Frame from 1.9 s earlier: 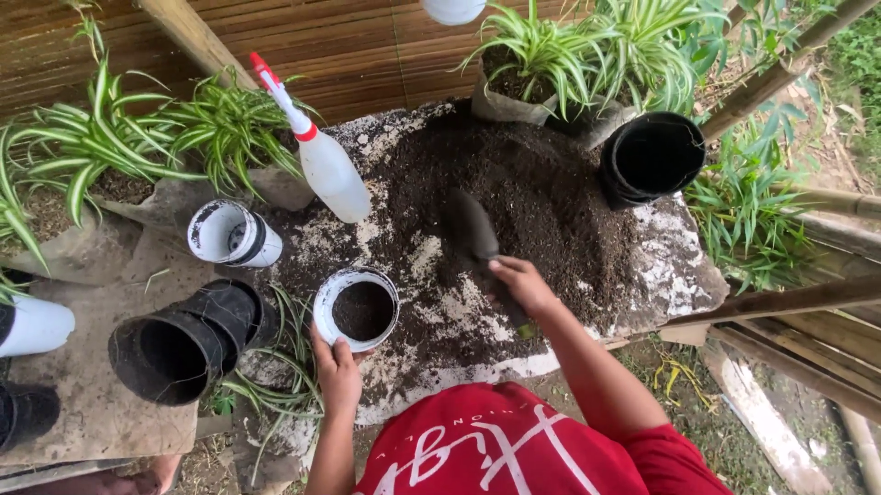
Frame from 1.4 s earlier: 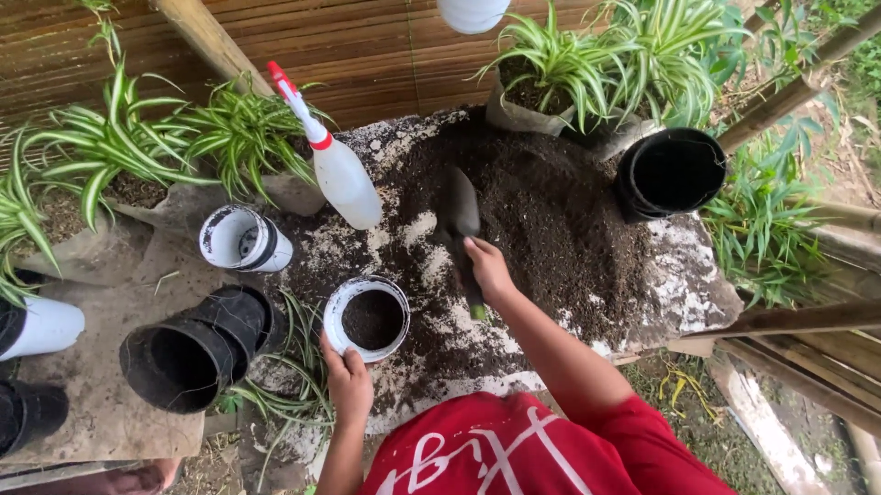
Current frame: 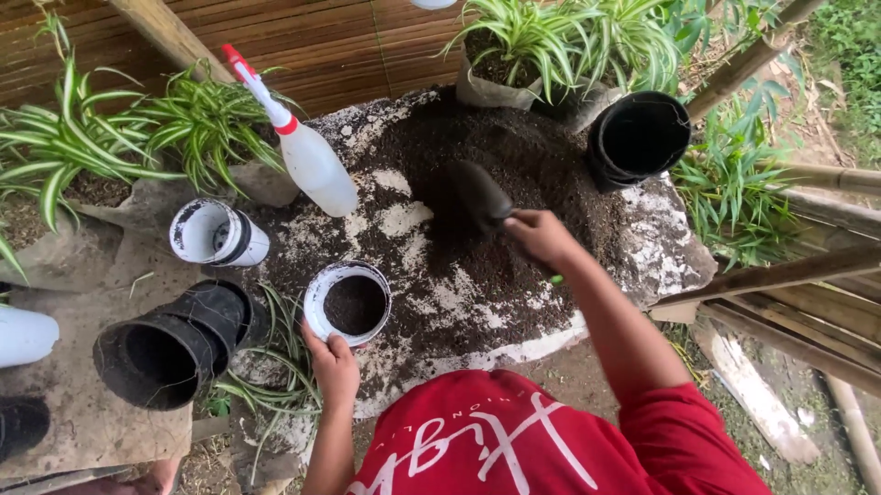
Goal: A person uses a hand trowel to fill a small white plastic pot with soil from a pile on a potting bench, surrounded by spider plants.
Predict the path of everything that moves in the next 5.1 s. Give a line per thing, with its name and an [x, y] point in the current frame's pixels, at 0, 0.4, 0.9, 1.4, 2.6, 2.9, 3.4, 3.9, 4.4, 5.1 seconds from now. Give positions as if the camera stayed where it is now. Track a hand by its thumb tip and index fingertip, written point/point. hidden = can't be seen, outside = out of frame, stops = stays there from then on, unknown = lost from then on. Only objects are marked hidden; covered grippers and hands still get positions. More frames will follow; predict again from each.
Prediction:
black hand trowel with green accents: [498, 214] [566, 288] [521, 224] [477, 277] [558, 222] [547, 246] [612, 296] [552, 263] [614, 279] [561, 267]
small white plastic pot with soil: [348, 304] [346, 305] [347, 305] [347, 304] [388, 272] stops
left hand: [332, 336]/[301, 319] [330, 338]/[298, 322] [332, 339]/[301, 322] [332, 339]/[301, 321] [372, 302]/[347, 279] stops
right hand: [508, 227]/[499, 225] [590, 296]/[576, 287] [536, 233]/[533, 223] [494, 287]/[480, 276] [557, 240]/[553, 244] [545, 262]/[548, 272] [615, 305]/[603, 312] [540, 275]/[532, 279] [598, 292]/[597, 305] [562, 266]/[549, 279]

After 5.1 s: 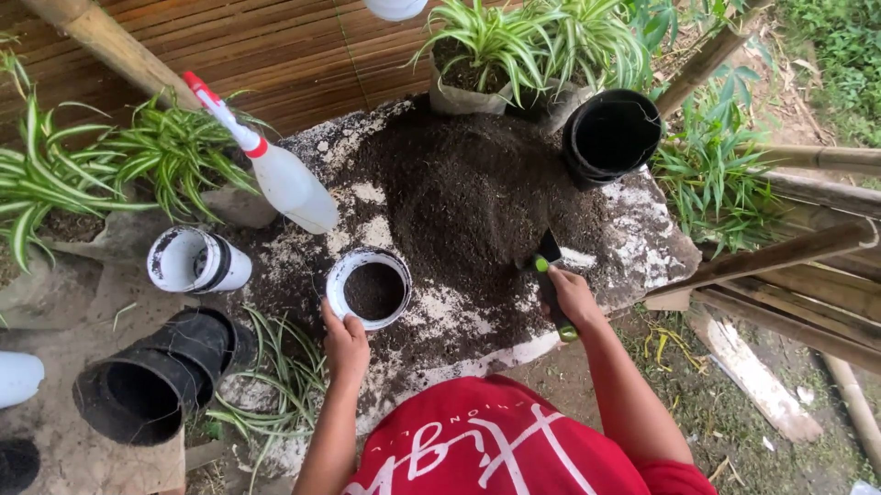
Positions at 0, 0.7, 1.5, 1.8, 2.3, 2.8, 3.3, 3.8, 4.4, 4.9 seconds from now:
black hand trowel with green accents: [546, 267] [504, 223] [572, 294] [522, 258] [540, 195] [536, 324] [517, 233] [454, 283] [486, 243] [511, 239]
small white plastic pot with soil: [369, 289] [369, 288] [352, 306] stops
left hand: [352, 316]/[330, 299] [354, 318]/[331, 299] [327, 333]/[305, 319] [333, 334]/[314, 316] [336, 333]/[316, 316] [333, 332]/[313, 315] [333, 334]/[314, 319] [342, 325]/[294, 312] [369, 298]/[327, 280] [370, 298]/[328, 281]
right hand: [547, 266]/[536, 280] [488, 254]/[495, 241] [582, 305]/[590, 318] [519, 275]/[522, 270] [544, 228]/[545, 199] [561, 330]/[548, 321] [531, 251]/[523, 228] [468, 304]/[460, 285] [501, 271]/[494, 248] [527, 261]/[518, 240]

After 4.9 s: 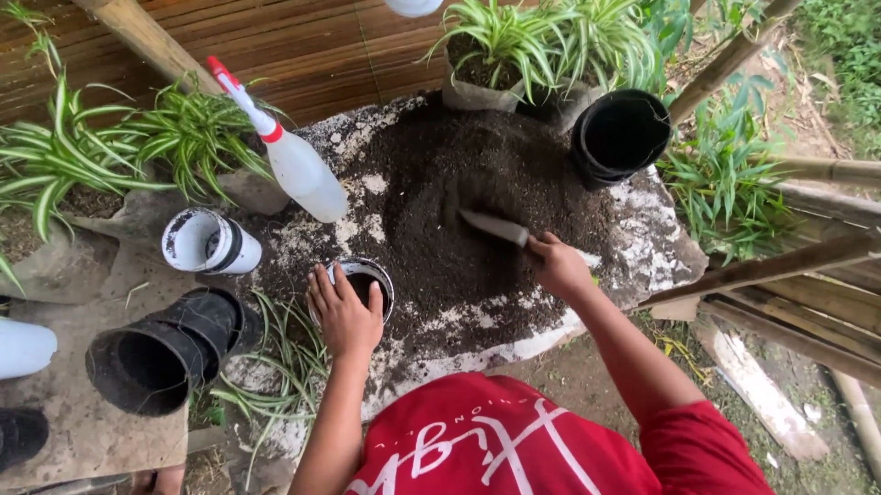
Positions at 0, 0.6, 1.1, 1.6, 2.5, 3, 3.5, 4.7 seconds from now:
black hand trowel with green accents: [518, 235] [528, 223] [546, 201] [549, 250] [553, 301] [509, 247] [469, 322] [585, 263]
small white plastic pot with soil: [354, 294] [354, 295] [354, 295] [354, 296] [351, 299] [341, 326] [330, 343] [409, 261]
left hand: [375, 286]/[335, 267] [375, 287]/[337, 266] [373, 290]/[336, 269] [374, 290]/[336, 270] [396, 317]/[324, 267] [382, 340]/[307, 293] [374, 354]/[297, 314] [446, 287]/[403, 237]
right hand: [532, 258]/[524, 236] [540, 250]/[534, 226] [556, 234]/[555, 211] [552, 264]/[559, 264] [582, 317]/[574, 306] [523, 256]/[523, 245] [491, 329]/[483, 313] [592, 290]/[598, 264]

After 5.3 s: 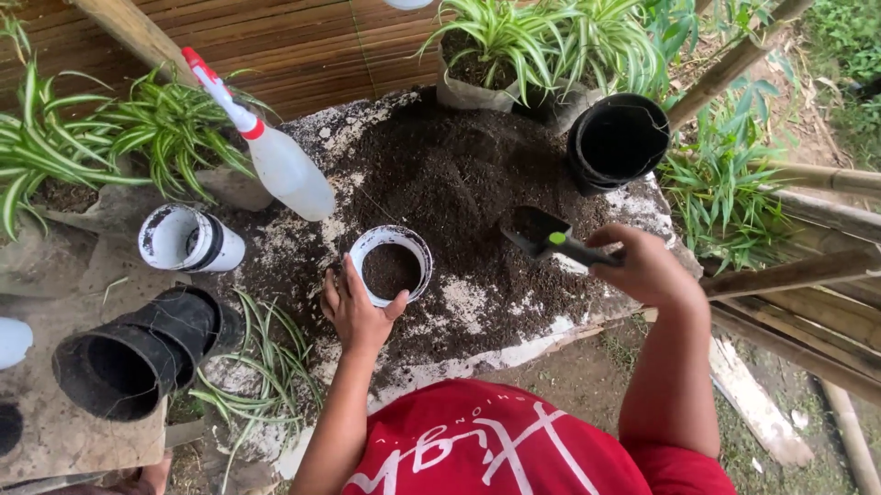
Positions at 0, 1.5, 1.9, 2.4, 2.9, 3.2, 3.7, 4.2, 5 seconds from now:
black hand trowel with green accents: [556, 238] [559, 250] [504, 252] [431, 277] [586, 270] [543, 253] [542, 257] [427, 287] [443, 249]
small spider plant cutting: hidden hidden hidden hidden hidden hidden [276, 321] [291, 307] [324, 282]
left hand: [411, 296]/[346, 256] [426, 297]/[353, 248] [417, 310]/[369, 261] [299, 353]/[260, 344] [292, 357]/[282, 353] [291, 346]/[287, 346] [305, 343]/[301, 341] [317, 328]/[303, 326] [324, 312]/[323, 302]
right hand: [594, 274]/[590, 243] [574, 261]/[573, 247] [518, 263]/[517, 237] [429, 296]/[417, 281] [597, 271]/[603, 264] [555, 258]/[558, 253] [563, 266]/[559, 251] [426, 314]/[423, 287] [429, 264]/[417, 230]

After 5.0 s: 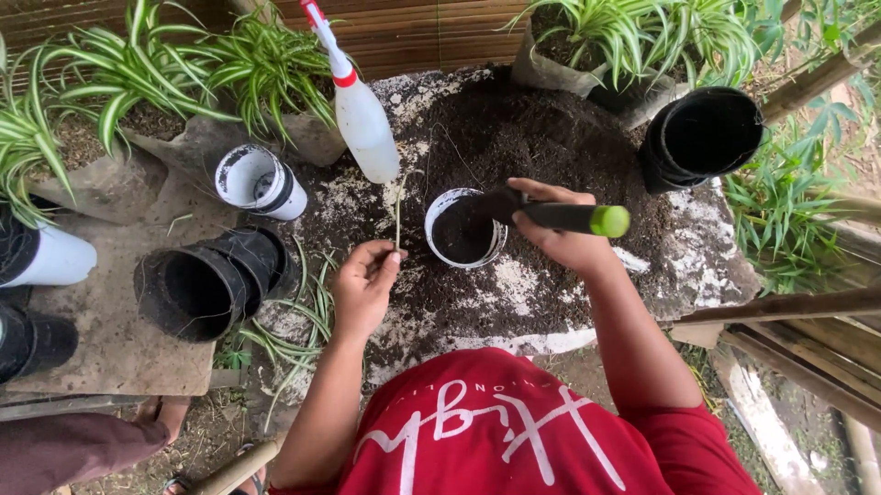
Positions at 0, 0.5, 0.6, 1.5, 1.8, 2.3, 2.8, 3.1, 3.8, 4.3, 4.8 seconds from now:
black hand trowel with green accents: [527, 210] [550, 212] [545, 212] [497, 233] [504, 226] [510, 225] [494, 231] [498, 220] [497, 228] [497, 233] [511, 252]
small spider plant cutting: [398, 231] [395, 229] [392, 229] [445, 241] [445, 240] [439, 238] [421, 220] [422, 229] [413, 230] [422, 230] [444, 229]
left hand: [394, 261]/[394, 251] [406, 254]/[411, 232] [405, 251]/[412, 232] [441, 266]/[451, 245] [439, 268]/[442, 236] [429, 240]/[430, 227] [421, 229]/[422, 220] [417, 230]/[417, 218] [415, 236]/[411, 230] [416, 236]/[414, 230] [442, 228]/[437, 224]
right hand: [509, 224]/[504, 188] [533, 220]/[526, 186] [531, 223]/[524, 187] [477, 243]/[471, 217] [484, 234]/[476, 205] [487, 241]/[478, 210] [478, 240]/[468, 210] [477, 231]/[467, 200] [479, 237]/[471, 210] [481, 243]/[469, 216] [496, 265]/[475, 244]

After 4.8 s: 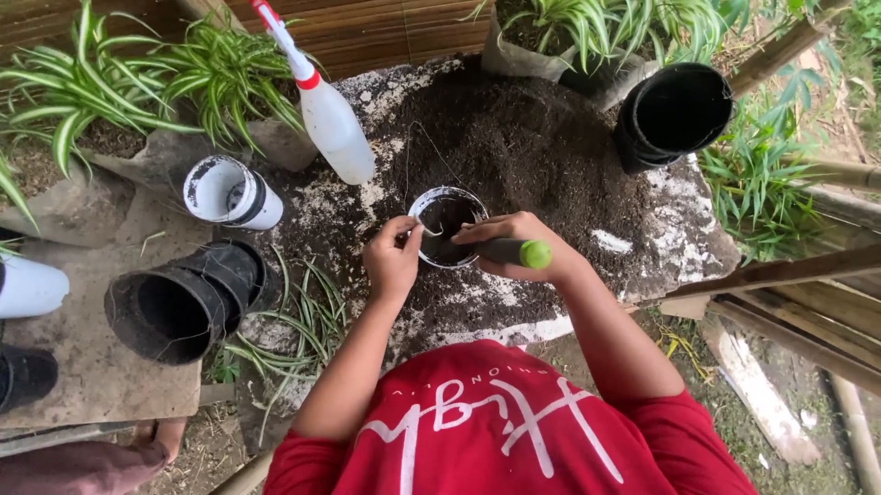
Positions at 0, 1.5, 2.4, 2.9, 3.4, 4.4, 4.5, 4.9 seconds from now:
black hand trowel with green accents: [491, 247] [649, 266] [597, 239] [507, 240] [637, 302] [579, 243] [562, 244] [578, 247]
small spider plant cutting: [424, 228] [449, 216] [442, 214] [449, 215] [458, 216] stops
left hand: [422, 227]/[416, 223] [438, 231]/[429, 224] [434, 229]/[429, 225] [429, 232]/[427, 225] [421, 218]/[419, 205] [426, 253]/[420, 241] stops
right hand: [477, 262]/[454, 242] [657, 257]/[669, 250] [609, 231]/[606, 220] [496, 247]/[511, 215] [648, 302]/[651, 298] [584, 236]/[585, 221] [550, 236]/[567, 214] [557, 242]/[568, 222]

